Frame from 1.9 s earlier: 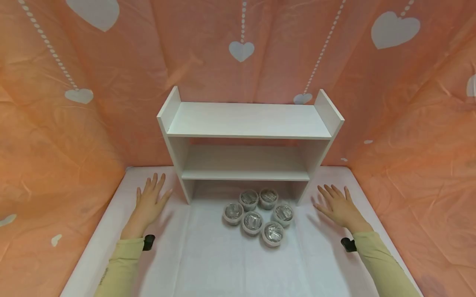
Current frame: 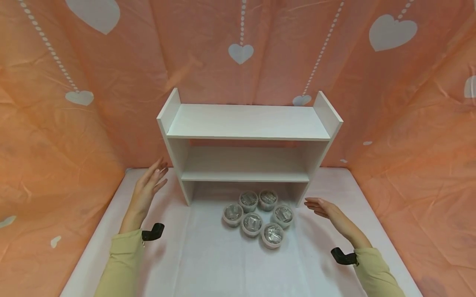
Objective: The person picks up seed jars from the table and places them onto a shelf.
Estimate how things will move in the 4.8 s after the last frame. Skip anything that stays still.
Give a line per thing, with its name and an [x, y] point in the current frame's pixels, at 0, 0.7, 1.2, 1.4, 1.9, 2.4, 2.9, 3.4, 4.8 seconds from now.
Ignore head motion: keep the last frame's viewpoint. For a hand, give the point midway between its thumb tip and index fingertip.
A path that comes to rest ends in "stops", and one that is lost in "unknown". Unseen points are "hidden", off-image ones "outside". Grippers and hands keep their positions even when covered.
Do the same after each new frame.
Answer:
left hand: [158, 164] [165, 160] [169, 161] stops
right hand: [309, 200] [298, 203] [296, 204] [294, 205] [290, 207] [285, 214] [283, 215] [283, 215] [288, 213]

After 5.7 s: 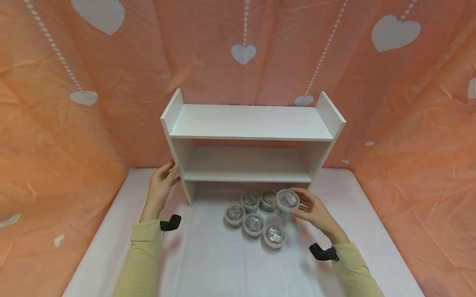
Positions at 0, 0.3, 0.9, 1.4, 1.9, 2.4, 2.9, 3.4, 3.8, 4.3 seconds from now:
clear seed jar with teal label: [286, 203] [283, 199] [274, 188] [265, 177] [254, 166] [241, 148] [233, 129] [224, 114] [215, 112] [209, 112]
right hand: [286, 201] [284, 197] [275, 185] [265, 175] [254, 163] [241, 144] [234, 123] [225, 107] [216, 104] [210, 103]

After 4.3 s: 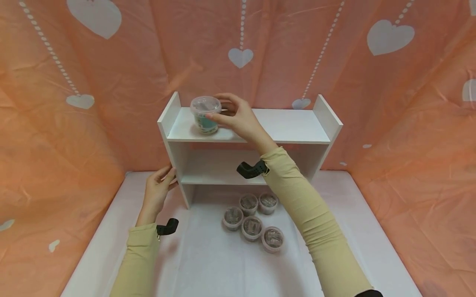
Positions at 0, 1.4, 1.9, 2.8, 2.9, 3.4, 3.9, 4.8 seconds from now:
right hand: [208, 106] [207, 107] [205, 105] [210, 106] [214, 106] [244, 103] [261, 106] [282, 139]

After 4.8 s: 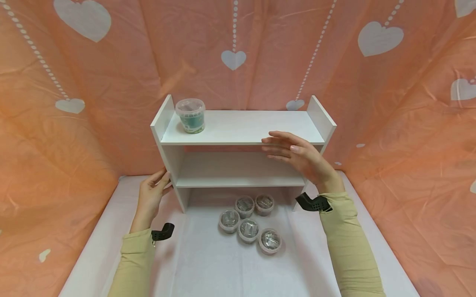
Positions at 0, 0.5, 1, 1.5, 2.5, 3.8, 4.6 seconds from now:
right hand: [276, 140] [280, 155] [279, 175] [280, 195] [273, 217] [269, 234] [268, 237]

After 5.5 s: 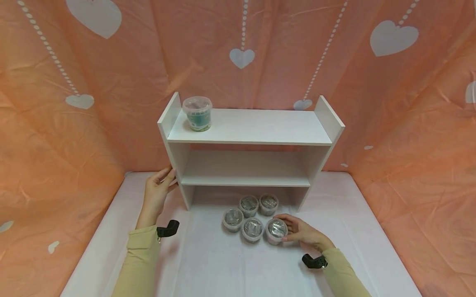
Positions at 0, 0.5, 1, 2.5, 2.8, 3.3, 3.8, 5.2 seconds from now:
clear seed jar with red label: [276, 231] [278, 224] [278, 222] [280, 211] [277, 207] [274, 201] [272, 198] [263, 183]
right hand: [275, 229] [277, 222] [278, 221] [280, 210] [279, 205] [275, 198] [273, 194] [263, 177]

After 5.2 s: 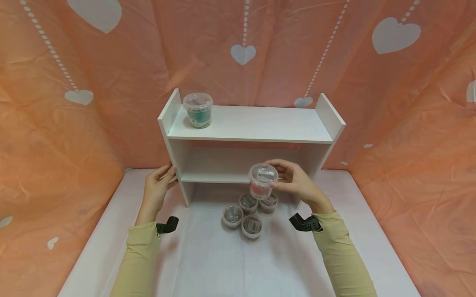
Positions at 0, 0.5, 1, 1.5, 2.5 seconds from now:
clear seed jar with red label: [263, 181] [263, 174] [263, 166] [263, 158] [263, 140]
right hand: [263, 175] [263, 168] [264, 160] [263, 151] [264, 132]

